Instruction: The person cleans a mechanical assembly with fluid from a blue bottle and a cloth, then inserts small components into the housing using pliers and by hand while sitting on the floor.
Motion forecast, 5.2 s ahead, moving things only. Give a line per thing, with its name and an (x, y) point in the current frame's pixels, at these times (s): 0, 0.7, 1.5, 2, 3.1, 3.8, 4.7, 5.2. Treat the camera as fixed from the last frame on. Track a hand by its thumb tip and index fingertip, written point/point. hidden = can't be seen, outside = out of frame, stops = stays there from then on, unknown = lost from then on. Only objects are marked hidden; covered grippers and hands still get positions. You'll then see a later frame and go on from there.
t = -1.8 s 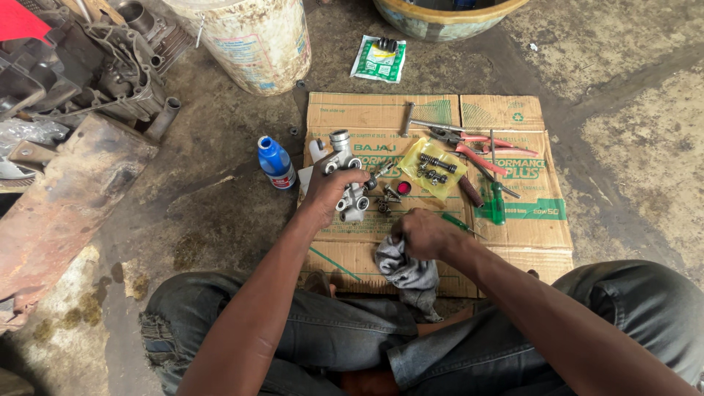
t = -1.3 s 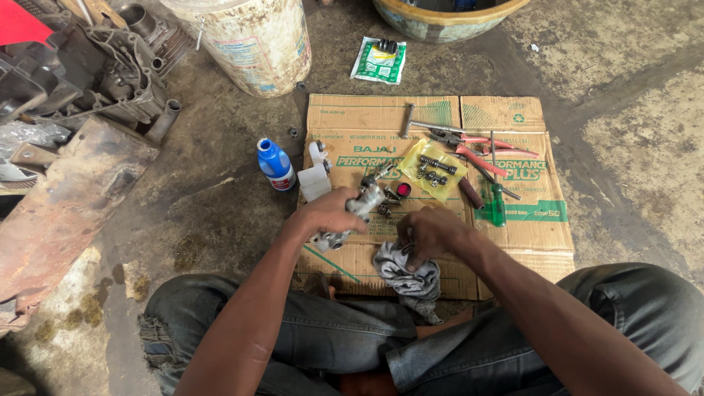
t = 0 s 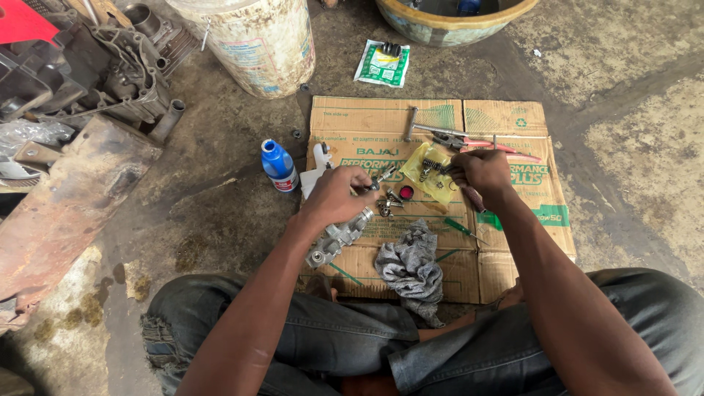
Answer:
left hand: (378, 197)/(370, 186) (364, 163)/(376, 172) (367, 173)/(373, 167) (371, 175)/(379, 171) stops
right hand: (455, 158)/(452, 163) (450, 180)/(451, 171) (449, 182)/(442, 171) (430, 185)/(422, 168) (451, 171)/(445, 161) (449, 171)/(447, 162) (434, 188)/(434, 181) (431, 181)/(428, 176)

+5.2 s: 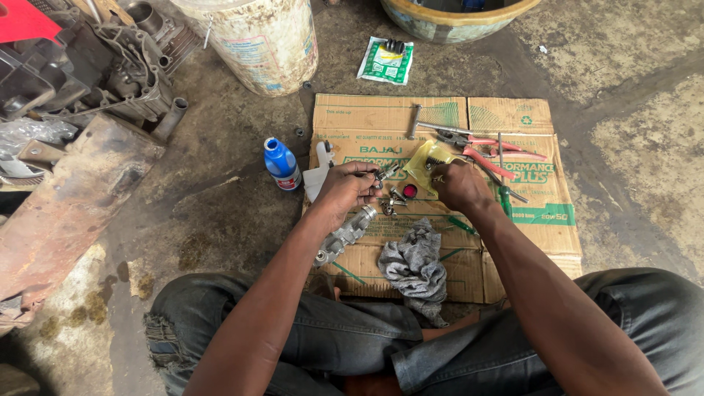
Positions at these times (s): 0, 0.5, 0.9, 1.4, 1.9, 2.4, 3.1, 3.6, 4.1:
small black rubber seal: hidden hidden (389, 177) (388, 176) (387, 180) (400, 174) (418, 165) (416, 168) (414, 170)
left hand: (372, 176)/(379, 170) (375, 176)/(381, 171) (381, 180)/(385, 175) (381, 179)/(384, 173) (383, 182)/(384, 175) (386, 183)/(388, 174) (369, 174)/(370, 168) stops
right hand: (433, 181)/(430, 175) (416, 169)/(408, 165) (398, 176)/(392, 171) (398, 186)/(392, 175) (396, 188)/(392, 176) (395, 183)/(396, 180) (427, 169)/(416, 158) (426, 161)/(416, 163) (416, 168)/(416, 171)

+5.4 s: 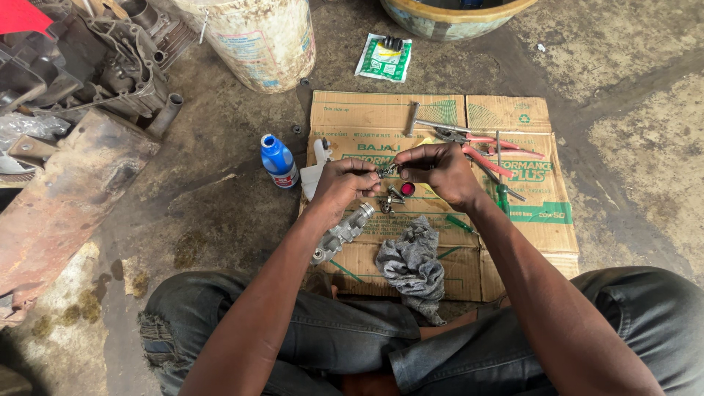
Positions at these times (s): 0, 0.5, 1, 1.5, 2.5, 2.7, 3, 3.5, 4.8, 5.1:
grey cloth rag: (411, 263) (411, 263) (411, 263) (411, 263) (411, 263) (410, 267) (399, 253) (422, 266) (426, 261) (426, 261)
short metal piston: (373, 171) (376, 177) (373, 179) (386, 150) (357, 147) (362, 147) (383, 160) (363, 151) (377, 173) (384, 178)
left hand: (374, 175)/(374, 172) (375, 179)/(376, 174) (375, 180)/(374, 175) (368, 168)/(376, 179) (360, 158)/(374, 163) (363, 160)/(376, 168) (382, 172)/(391, 185) (364, 168)/(368, 178) (362, 173)/(366, 170) (369, 176)/(372, 173)
right hand: (405, 176)/(400, 161) (398, 175)/(393, 172) (394, 171)/(389, 178) (399, 166)/(409, 155) (407, 239)/(417, 220) (419, 253)/(415, 240) (382, 210)/(384, 199) (443, 225)/(440, 219) (413, 193)/(397, 171) (393, 198)/(381, 179)

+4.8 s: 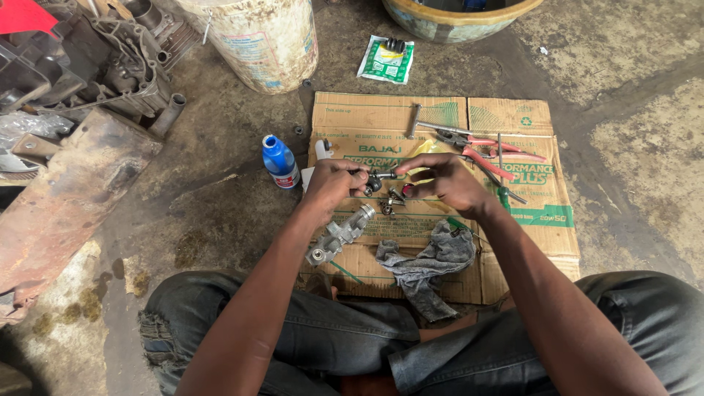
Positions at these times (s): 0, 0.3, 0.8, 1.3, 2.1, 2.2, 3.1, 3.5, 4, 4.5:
left hand: (364, 175)/(369, 172) (372, 178)/(374, 176) (373, 182)/(377, 174) (377, 184)/(380, 175) (363, 167)/(367, 168) (364, 166)/(368, 171) (368, 161)/(372, 178) stops
right hand: (415, 196)/(400, 173) (395, 200)/(383, 182) (399, 196)/(387, 174) (407, 198)/(393, 181) (432, 204)/(410, 188) (434, 210)/(409, 193) (402, 197)/(385, 171) (413, 199)/(397, 175) (435, 208)/(408, 193) (406, 195)/(394, 179)

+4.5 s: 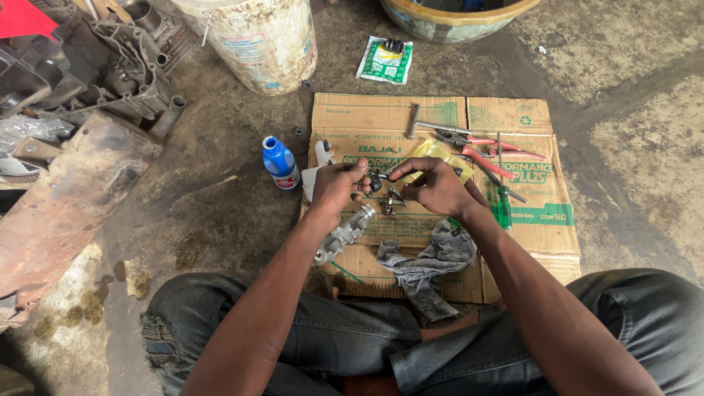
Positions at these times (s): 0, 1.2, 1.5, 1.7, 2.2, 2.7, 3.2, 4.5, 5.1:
short metal piston: (381, 175) (377, 166) (379, 168) (377, 169) (382, 175) (381, 166) (376, 164) (376, 164) (353, 158)
left hand: (365, 160)/(368, 172) (359, 160)/(363, 168) (358, 160)/(362, 170) (357, 160)/(362, 170) (364, 164)/(369, 173) (360, 162)/(366, 168) (355, 159)/(361, 167) (354, 159)/(360, 167) (361, 175)/(366, 175)
right hand: (405, 194)/(393, 179) (419, 183)/(401, 175) (437, 204)/(410, 195) (414, 195)/(404, 178) (398, 188)/(397, 172) (403, 187)/(403, 175) (396, 268)/(378, 263) (428, 230)/(413, 231) (427, 204)/(410, 191)

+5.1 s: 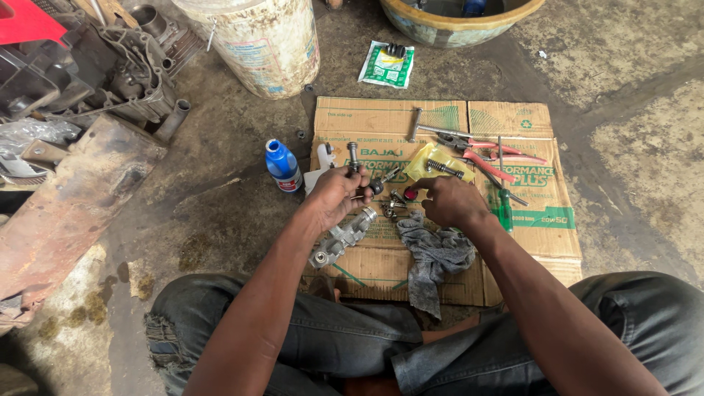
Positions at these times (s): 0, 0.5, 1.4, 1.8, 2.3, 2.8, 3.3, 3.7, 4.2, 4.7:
silver metal cylinder housing: (343, 238) (345, 234) (359, 219) (354, 226) (357, 232) (353, 229) (352, 225) (354, 225) (354, 229) (360, 232)
short metal piston: (353, 160) (366, 185) (366, 173) (361, 169) (369, 172) (366, 172) (361, 168) (362, 169) (366, 170) (372, 176)
left hand: (361, 176)/(366, 176) (371, 235)/(346, 188) (382, 217)/(364, 178) (373, 215)/(363, 189) (381, 222)/(367, 192) (374, 220)/(366, 192) (367, 215)/(360, 189) (368, 218)/(360, 189) (374, 217)/(363, 190) (392, 223)/(369, 194)
right hand: (427, 205)/(409, 192) (434, 202)/(405, 191) (411, 217)/(386, 199) (384, 218)/(380, 215) (383, 208)/(386, 205) (378, 218)/(371, 208) (440, 204)/(409, 188) (435, 203)/(405, 192) (382, 213)/(374, 208) (383, 203)/(386, 213)

